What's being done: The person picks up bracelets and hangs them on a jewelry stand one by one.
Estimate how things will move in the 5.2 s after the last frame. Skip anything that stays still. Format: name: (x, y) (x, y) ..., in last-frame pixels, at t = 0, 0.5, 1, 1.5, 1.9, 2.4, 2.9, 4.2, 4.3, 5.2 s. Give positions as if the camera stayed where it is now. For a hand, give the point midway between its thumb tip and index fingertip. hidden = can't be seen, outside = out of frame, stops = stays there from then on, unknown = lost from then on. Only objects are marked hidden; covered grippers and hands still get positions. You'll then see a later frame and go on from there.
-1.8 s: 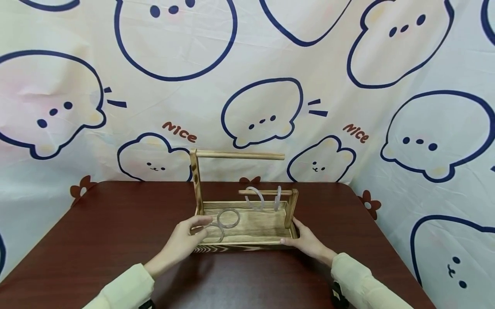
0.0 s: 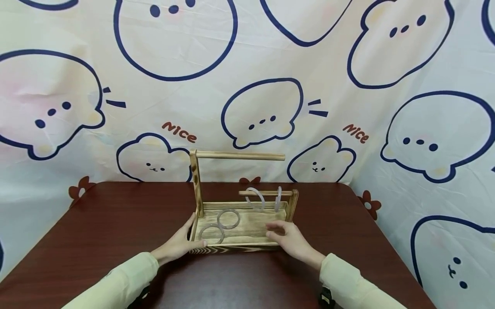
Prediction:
translucent pale bangle bracelet: (228, 220) (228, 220) (228, 220) (228, 220) (230, 221) (231, 223) (229, 224) (224, 222) (222, 222) (218, 211)
right hand: (260, 228) (237, 223) (225, 218) (223, 218) (227, 220) (229, 223) (221, 224) (216, 219) (214, 218) (209, 210)

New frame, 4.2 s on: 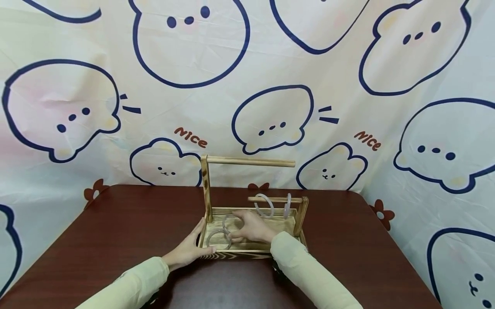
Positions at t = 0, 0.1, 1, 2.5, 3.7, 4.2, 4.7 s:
translucent pale bangle bracelet: (233, 227) (231, 227) (227, 215) (258, 189) (294, 183) (299, 175) (298, 167)
right hand: (224, 224) (222, 223) (218, 214) (250, 188) (286, 181) (292, 173) (289, 166)

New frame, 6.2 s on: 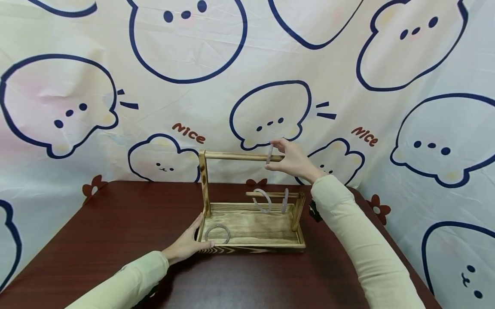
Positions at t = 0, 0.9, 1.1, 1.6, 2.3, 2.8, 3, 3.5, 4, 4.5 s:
translucent pale bangle bracelet: (269, 154) (241, 156) (234, 157) (228, 157) (225, 159) (224, 160) stops
right hand: (262, 154) (233, 156) (227, 156) (219, 157) (218, 158) (216, 159) (215, 158) (218, 151) (225, 150) (229, 170)

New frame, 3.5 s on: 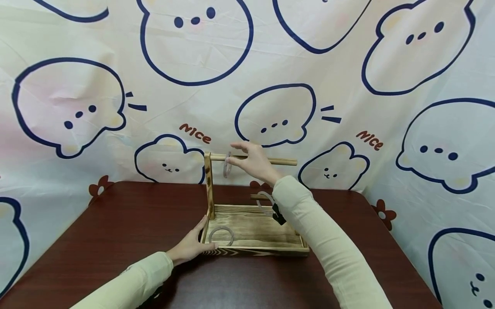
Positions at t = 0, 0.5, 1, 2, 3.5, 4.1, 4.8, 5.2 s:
translucent pale bangle bracelet: (221, 237) (221, 237) (221, 237) (221, 237) (229, 232) stops
right hand: (223, 152) (230, 152) (234, 171) (225, 223) (224, 228) (225, 226) (221, 229) (221, 229)

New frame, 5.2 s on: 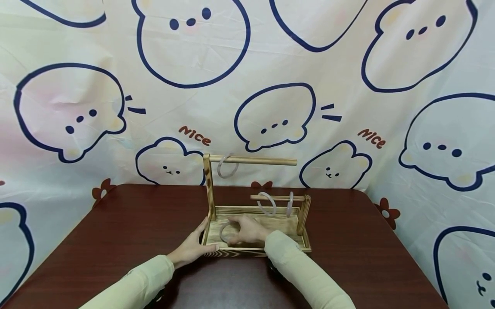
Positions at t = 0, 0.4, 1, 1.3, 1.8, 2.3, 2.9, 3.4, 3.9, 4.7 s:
translucent pale bangle bracelet: (230, 233) (227, 232) (222, 223) (221, 220) (224, 208) (239, 195) (264, 185) (283, 185) (297, 179) (299, 167)
right hand: (222, 230) (219, 225) (212, 222) (211, 219) (216, 207) (232, 192) (257, 184) (276, 183) (290, 177) (292, 165)

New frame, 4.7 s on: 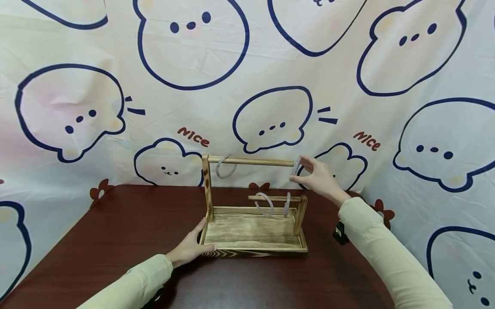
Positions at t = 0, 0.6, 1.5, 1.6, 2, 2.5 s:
translucent pale bangle bracelet: (296, 167) (288, 159) (273, 156) (272, 157) (265, 158) (262, 163)
right hand: (289, 166) (282, 158) (267, 155) (265, 155) (259, 157) (255, 162)

